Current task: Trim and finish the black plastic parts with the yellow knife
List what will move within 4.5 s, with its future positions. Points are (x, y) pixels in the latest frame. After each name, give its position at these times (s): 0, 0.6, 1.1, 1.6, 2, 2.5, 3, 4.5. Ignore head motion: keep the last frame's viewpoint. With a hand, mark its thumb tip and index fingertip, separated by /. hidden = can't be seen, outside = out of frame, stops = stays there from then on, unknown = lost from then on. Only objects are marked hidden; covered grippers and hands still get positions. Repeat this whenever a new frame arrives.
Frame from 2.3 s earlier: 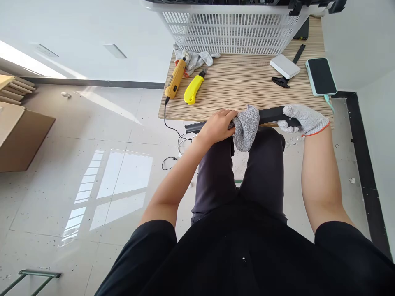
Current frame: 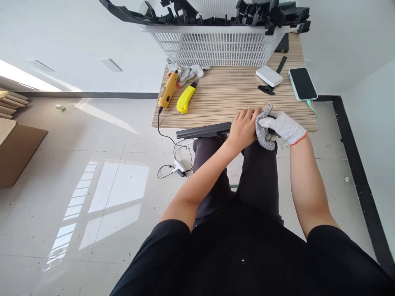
long black plastic trim strip: (226, 128) (233, 127) (231, 127) (196, 135) (234, 128) (234, 128) (233, 128) (236, 126)
grey cloth: (265, 129) (267, 120) (253, 114) (249, 115) (271, 114) (270, 113) (262, 110) (281, 112)
left hand: (256, 127)/(260, 110) (226, 133)/(232, 116) (226, 131)/(231, 115) (222, 131)/(230, 119) (226, 132)/(230, 115) stops
right hand: (257, 121)/(261, 125) (278, 119)/(278, 114) (256, 127)/(258, 111) (224, 132)/(231, 115) (253, 126)/(262, 112) (249, 124)/(255, 111) (241, 126)/(243, 112) (265, 119)/(269, 109)

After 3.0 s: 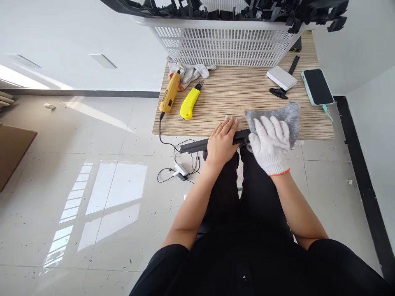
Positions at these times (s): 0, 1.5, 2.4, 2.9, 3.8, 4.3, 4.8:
long black plastic trim strip: (241, 136) (245, 134) (233, 136) (243, 134) (244, 134) (251, 134) (244, 137)
grey cloth: (275, 118) (296, 120) (262, 120) (294, 118) (286, 117) (298, 119) (272, 122)
left hand: (235, 141)/(239, 122) (236, 139)/(240, 121) (229, 139)/(235, 130) (235, 138)/(237, 124) stops
right hand: (252, 135)/(253, 119) (278, 127)/(281, 116) (239, 137)/(240, 123) (275, 127)/(280, 115) (267, 125)/(268, 114) (274, 122)/(277, 115) (253, 139)/(255, 124)

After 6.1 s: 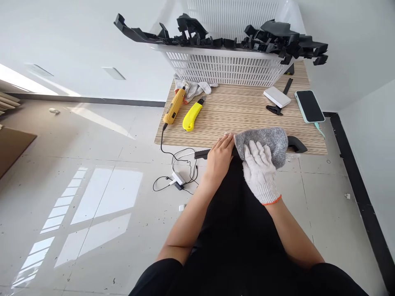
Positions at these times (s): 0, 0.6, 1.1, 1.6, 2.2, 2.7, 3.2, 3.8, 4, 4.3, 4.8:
long black plastic trim strip: (236, 152) (234, 151) (239, 145) (238, 165) (242, 151) (261, 148) (264, 174) (292, 174) (234, 159) (206, 154) (212, 147)
grey cloth: (263, 142) (263, 143) (271, 136) (261, 177) (267, 203) (262, 194) (266, 157) (270, 119) (271, 108) (254, 124) (254, 124)
left hand: (229, 152)/(237, 139) (227, 152)/(236, 140) (223, 151)/(230, 145) (220, 158)/(240, 143) (239, 165)/(245, 147) (260, 215)/(257, 198) (275, 234)/(263, 230) (255, 237)/(248, 239) (229, 202)/(249, 217) (224, 197)/(238, 188) (228, 181)/(229, 166)
right hand: (245, 161)/(242, 145) (241, 162)/(243, 143) (246, 149)/(250, 136) (250, 182)/(253, 170) (260, 180)/(262, 189) (264, 172)/(259, 165) unknown

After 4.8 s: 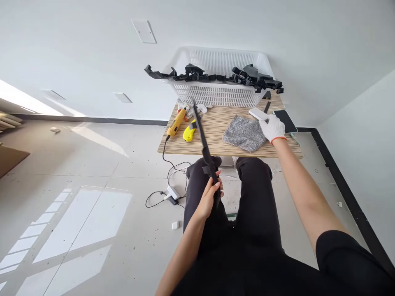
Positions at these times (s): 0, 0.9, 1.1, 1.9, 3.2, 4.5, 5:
long black plastic trim strip: (207, 154) (220, 160) (220, 161) (222, 161) (226, 164) (228, 168) (228, 161)
black caliper: (267, 107) (257, 120) (255, 120) (256, 121) (253, 119) (247, 133) (237, 145)
white power bank: (258, 114) (238, 117) stops
left hand: (221, 182)/(222, 171) (222, 187)/(227, 177) (222, 188)/(227, 177) (224, 184)/(228, 177) (228, 189)/(231, 181) (234, 198)/(234, 183) (233, 199)/(237, 190)
right hand: (262, 121)/(267, 119) (264, 119)/(262, 117) (264, 121)/(261, 117) (264, 125)/(257, 121) (246, 119)/(241, 121) (249, 134)/(235, 135) unknown

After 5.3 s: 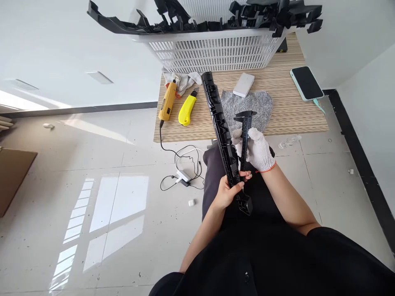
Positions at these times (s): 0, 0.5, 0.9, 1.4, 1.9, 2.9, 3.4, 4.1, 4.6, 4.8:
long black plastic trim strip: (225, 144) (217, 145) (216, 146) (234, 142) (234, 144) (237, 143) stops
black caliper: (246, 133) (240, 136) (254, 128) (260, 125) (260, 127) (262, 126) (263, 125) (266, 123) (262, 124) (260, 124)
left hand: (245, 182)/(247, 174) (243, 181)/(246, 177) (245, 180)/(246, 176) (254, 183)/(253, 185) stops
right hand: (248, 125)/(234, 134) (237, 140)/(233, 146) (251, 132)/(240, 134) (262, 123)/(253, 144) (254, 132)/(249, 145) unknown

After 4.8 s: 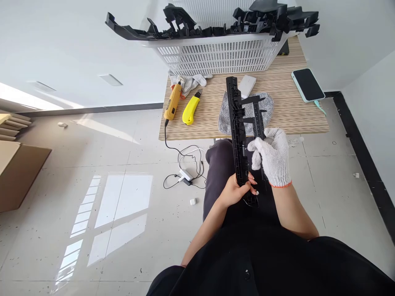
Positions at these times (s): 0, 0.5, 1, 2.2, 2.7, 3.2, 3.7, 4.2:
long black plastic trim strip: (239, 141) (238, 141) (237, 143) (232, 98) (222, 54) stops
black caliper: (259, 123) (257, 124) (255, 125) (276, 122) (260, 91) (252, 92) (252, 92) (253, 88)
left hand: (253, 181)/(253, 182) (253, 180)/(253, 183) (254, 180)/(253, 183) (244, 126)/(244, 132) (227, 80)/(232, 96) (231, 85)/(235, 98) stops
right hand: (251, 134)/(266, 134) (250, 137)/(262, 136) (253, 140)/(258, 137) (271, 134)/(278, 130) (258, 103)/(264, 104) (252, 102)/(258, 105) (253, 103)/(256, 105) (254, 98)/(259, 105)

